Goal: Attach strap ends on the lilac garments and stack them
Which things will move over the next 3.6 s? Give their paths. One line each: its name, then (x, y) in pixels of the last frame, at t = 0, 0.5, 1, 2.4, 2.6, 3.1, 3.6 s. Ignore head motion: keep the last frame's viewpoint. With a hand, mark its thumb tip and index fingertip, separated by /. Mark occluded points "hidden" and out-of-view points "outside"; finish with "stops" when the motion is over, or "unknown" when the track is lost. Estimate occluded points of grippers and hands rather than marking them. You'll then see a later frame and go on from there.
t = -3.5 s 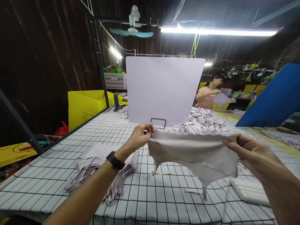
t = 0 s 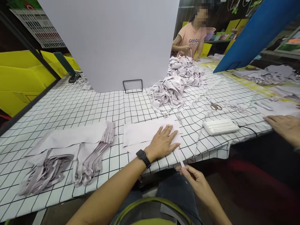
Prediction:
left hand: (180, 144)/(177, 131) (179, 144)/(176, 131) (179, 142)/(178, 128) (166, 141)/(168, 142) (163, 139)/(165, 140) (164, 133)/(165, 139) (164, 135)/(165, 141)
right hand: (180, 167)/(179, 175) (203, 211)/(197, 222) (222, 203)/(208, 193) (171, 141)/(172, 150) (171, 139)/(174, 147) (167, 133)/(169, 140) (166, 131)/(169, 139)

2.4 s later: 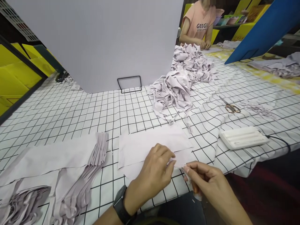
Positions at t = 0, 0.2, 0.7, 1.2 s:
left hand: (174, 161)/(177, 163) (169, 154)/(172, 156) (171, 148)/(172, 156) (170, 150)/(171, 158)
right hand: (182, 165)/(183, 174) (181, 159)/(184, 169) (174, 148)/(177, 158) (173, 146)/(178, 157)

